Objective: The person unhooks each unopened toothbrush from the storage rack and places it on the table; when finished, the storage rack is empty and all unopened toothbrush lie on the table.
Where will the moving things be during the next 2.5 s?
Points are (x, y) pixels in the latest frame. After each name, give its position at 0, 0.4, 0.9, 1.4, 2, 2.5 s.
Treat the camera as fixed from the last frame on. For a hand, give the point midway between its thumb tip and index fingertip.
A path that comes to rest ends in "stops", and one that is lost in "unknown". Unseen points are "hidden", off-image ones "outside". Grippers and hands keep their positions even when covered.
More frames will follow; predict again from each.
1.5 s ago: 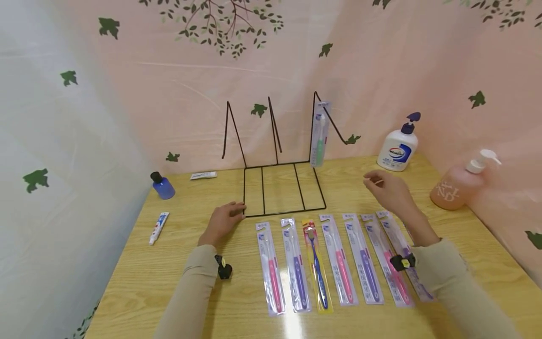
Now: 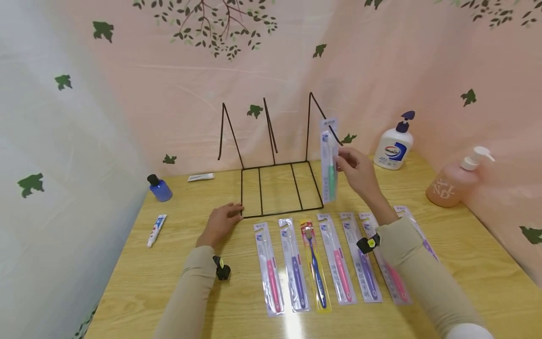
packaged green toothbrush: (329, 162) (344, 180) (391, 200) (440, 231) (451, 249) hidden
right hand: (335, 156) (350, 171) (396, 187) (440, 213) (445, 228) unknown

